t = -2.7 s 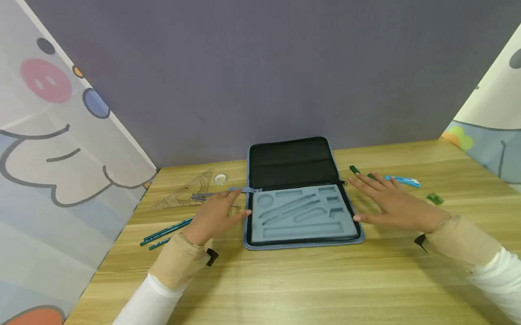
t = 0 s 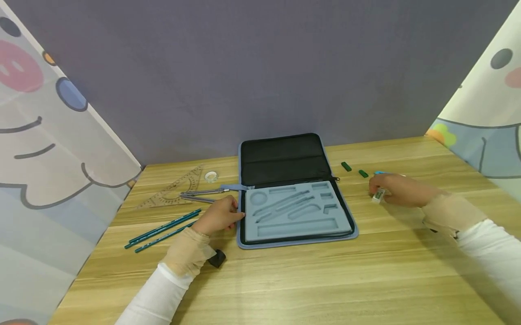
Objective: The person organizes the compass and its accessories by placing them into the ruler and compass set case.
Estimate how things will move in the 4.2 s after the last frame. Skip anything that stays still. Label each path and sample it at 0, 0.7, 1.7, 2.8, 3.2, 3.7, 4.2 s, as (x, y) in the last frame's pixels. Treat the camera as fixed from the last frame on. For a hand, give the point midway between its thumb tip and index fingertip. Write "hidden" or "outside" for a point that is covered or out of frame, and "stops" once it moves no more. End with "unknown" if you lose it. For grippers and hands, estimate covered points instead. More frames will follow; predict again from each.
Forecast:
small white eraser: (379, 195) (363, 191) (327, 184) (318, 185) stops
right hand: (383, 199) (364, 196) (327, 188) (318, 189) stops

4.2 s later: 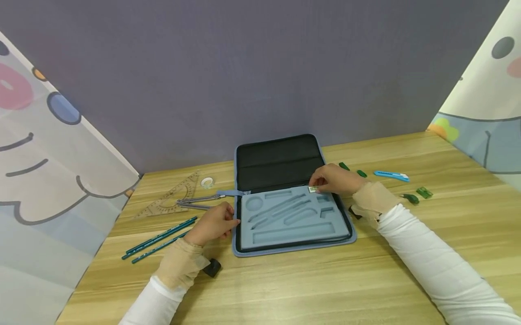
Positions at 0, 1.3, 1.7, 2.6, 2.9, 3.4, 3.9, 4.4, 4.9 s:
right hand: (314, 191) (314, 191) (314, 192) (315, 191) (314, 191) (322, 184) (358, 177) (398, 179) (426, 185)

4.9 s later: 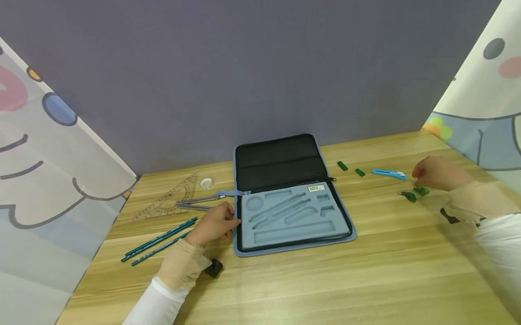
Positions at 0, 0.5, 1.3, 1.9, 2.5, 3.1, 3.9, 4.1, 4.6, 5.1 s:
green square pencil sharpener: (422, 190) (414, 187) (402, 181) (377, 181) (348, 183) (330, 188) (320, 195) stops

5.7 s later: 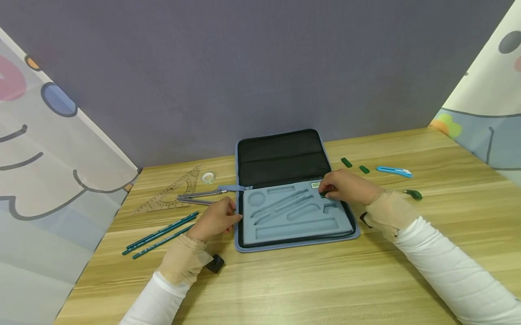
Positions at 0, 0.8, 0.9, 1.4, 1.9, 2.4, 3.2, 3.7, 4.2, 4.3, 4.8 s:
green angled compass attachment: (414, 194) (414, 194) (414, 194) (414, 194) (414, 194) (414, 194) (414, 194) (414, 194) (410, 195) (410, 195) (384, 192)
right hand: (325, 197) (324, 197) (324, 196) (325, 196) (324, 195) (344, 185) (407, 187) (424, 193) unknown

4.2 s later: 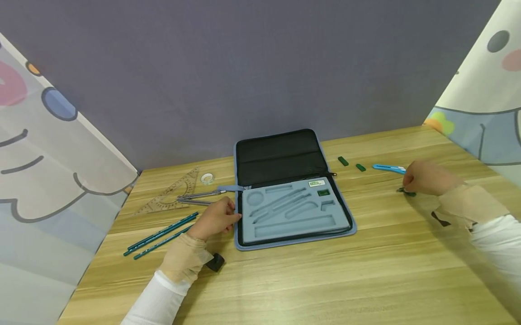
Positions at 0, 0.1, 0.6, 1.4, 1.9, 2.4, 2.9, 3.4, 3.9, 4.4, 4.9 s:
green angled compass attachment: (404, 191) (404, 191) (379, 189) (341, 192) (328, 198) (325, 203) stops

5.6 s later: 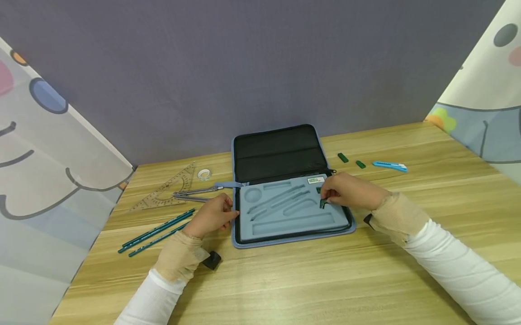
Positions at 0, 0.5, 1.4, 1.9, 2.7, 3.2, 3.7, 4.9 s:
right hand: (328, 202) (328, 203) (328, 204) (327, 204) (333, 191) (348, 164) unknown

